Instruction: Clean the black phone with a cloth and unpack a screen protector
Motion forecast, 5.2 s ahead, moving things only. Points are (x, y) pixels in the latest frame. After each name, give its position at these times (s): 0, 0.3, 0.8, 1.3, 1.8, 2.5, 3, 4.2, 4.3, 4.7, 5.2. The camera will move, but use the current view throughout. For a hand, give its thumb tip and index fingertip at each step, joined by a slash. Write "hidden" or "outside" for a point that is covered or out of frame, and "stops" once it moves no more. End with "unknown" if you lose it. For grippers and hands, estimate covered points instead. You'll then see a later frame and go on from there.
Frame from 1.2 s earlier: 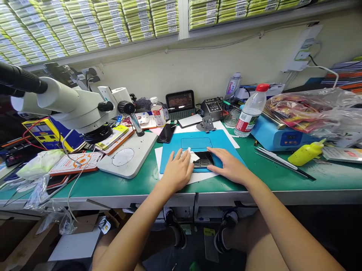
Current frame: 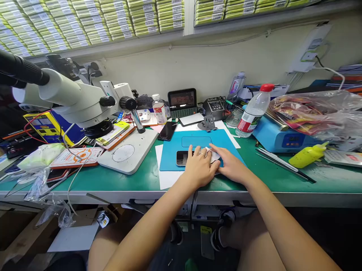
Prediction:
white cleaning cloth: (212, 156) (208, 154) (177, 155) (179, 163) (208, 156) (174, 151) (176, 152) (197, 148) (192, 148) (178, 153) (196, 155)
left hand: (218, 161)/(211, 153) (212, 157)/(206, 152) (178, 162)/(179, 156) (179, 174)/(182, 164) (213, 167)/(215, 161) (175, 156)/(178, 152) (181, 168)/(184, 158) (208, 161)/(206, 151) (200, 162)/(199, 151) (184, 170)/(184, 156) (210, 176)/(208, 161)

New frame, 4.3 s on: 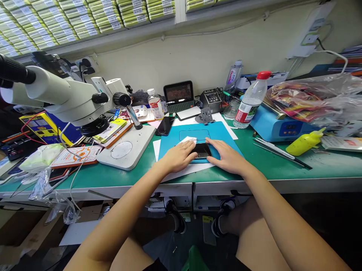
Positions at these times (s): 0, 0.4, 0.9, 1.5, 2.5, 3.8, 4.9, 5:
white cleaning cloth: (189, 142) (175, 147) (194, 148) (176, 147) (177, 146) (201, 143) stops
left hand: (197, 154)/(196, 144) (182, 163)/(182, 150) (207, 168)/(205, 153) (184, 164)/(185, 150) (186, 163)/(185, 150) (215, 155)/(213, 146) (220, 154)/(214, 143) (220, 157)/(213, 145)

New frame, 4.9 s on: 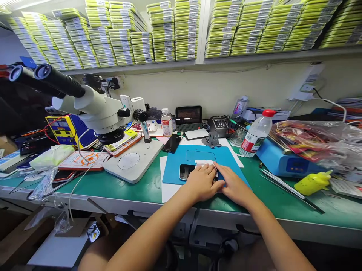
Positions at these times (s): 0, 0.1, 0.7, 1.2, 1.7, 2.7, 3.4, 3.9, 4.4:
white cleaning cloth: (205, 165) (206, 165) (183, 173) (187, 162) (204, 165) (184, 173) (199, 165) (204, 171) (188, 173)
left hand: (225, 181)/(219, 168) (226, 184)/(218, 171) (195, 195)/(193, 178) (201, 177)/(194, 165) (232, 184)/(216, 166) (198, 192)/(192, 175) (221, 184)/(209, 167) (231, 197)/(216, 176) (206, 197)/(201, 179)
right hand: (216, 183)/(211, 162) (215, 182)/(211, 162) (211, 181)/(211, 163) (211, 181)/(210, 163) (213, 181)/(210, 162) (208, 185)/(208, 164) (210, 184)/(210, 161) (210, 184)/(209, 161) (208, 186)/(210, 162)

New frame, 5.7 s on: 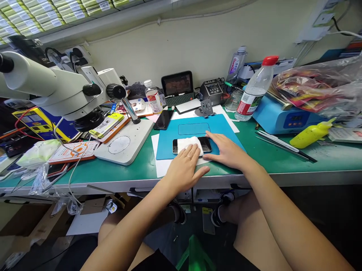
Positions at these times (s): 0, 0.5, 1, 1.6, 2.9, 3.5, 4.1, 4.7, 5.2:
white cleaning cloth: (189, 145) (174, 144) (190, 138) (198, 141) (190, 143) (197, 138) (172, 150) (187, 136) (185, 147)
left hand: (208, 166)/(200, 148) (187, 161)/(181, 146) (214, 152)/(202, 138) (230, 165)/(215, 145) (210, 160)/(201, 145) (221, 151)/(211, 138) (179, 164)/(179, 151) (204, 149)/(198, 137) (203, 167)/(196, 149)
right hand: (203, 155)/(204, 132) (202, 155)/(203, 132) (203, 154)/(203, 131) (207, 154)/(203, 131) (204, 152)/(205, 130) (209, 150)/(204, 130) (202, 154)/(204, 130) stops

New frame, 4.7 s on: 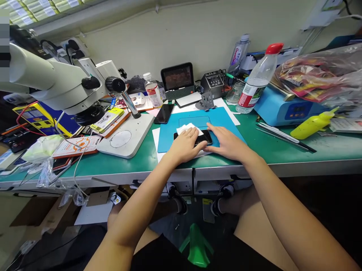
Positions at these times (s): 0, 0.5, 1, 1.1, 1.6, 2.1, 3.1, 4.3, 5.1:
white cleaning cloth: (188, 129) (187, 141) (175, 135) (179, 134) (196, 139) (176, 137) (173, 140) (198, 138) (171, 140)
left hand: (206, 143)/(199, 131) (205, 159)/(198, 142) (188, 146)/(183, 135) (199, 146)/(190, 133) (219, 159)/(207, 140) (190, 152)/(182, 137) (184, 153)/(180, 141) (230, 160)/(210, 140) (190, 150)/(183, 139)

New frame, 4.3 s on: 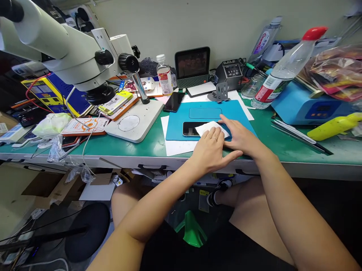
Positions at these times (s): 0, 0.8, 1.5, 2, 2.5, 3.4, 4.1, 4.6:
white cleaning cloth: (210, 129) (182, 129) (207, 122) (209, 132) (184, 132) (211, 122) (190, 130) (188, 125)
left hand: (244, 154)/(223, 132) (202, 141)/(194, 129) (230, 133)/(219, 123) (236, 156)/(224, 136) (196, 148)/(190, 134) (234, 134)/(223, 124) (205, 144)/(202, 133) (194, 131)/(196, 128)
right hand: (217, 140)/(218, 115) (214, 143)/(218, 115) (220, 139)/(222, 112) (216, 142)/(220, 113) (213, 145)/(220, 114) (219, 142)/(230, 108) (214, 145)/(222, 112) (214, 144)/(220, 114)

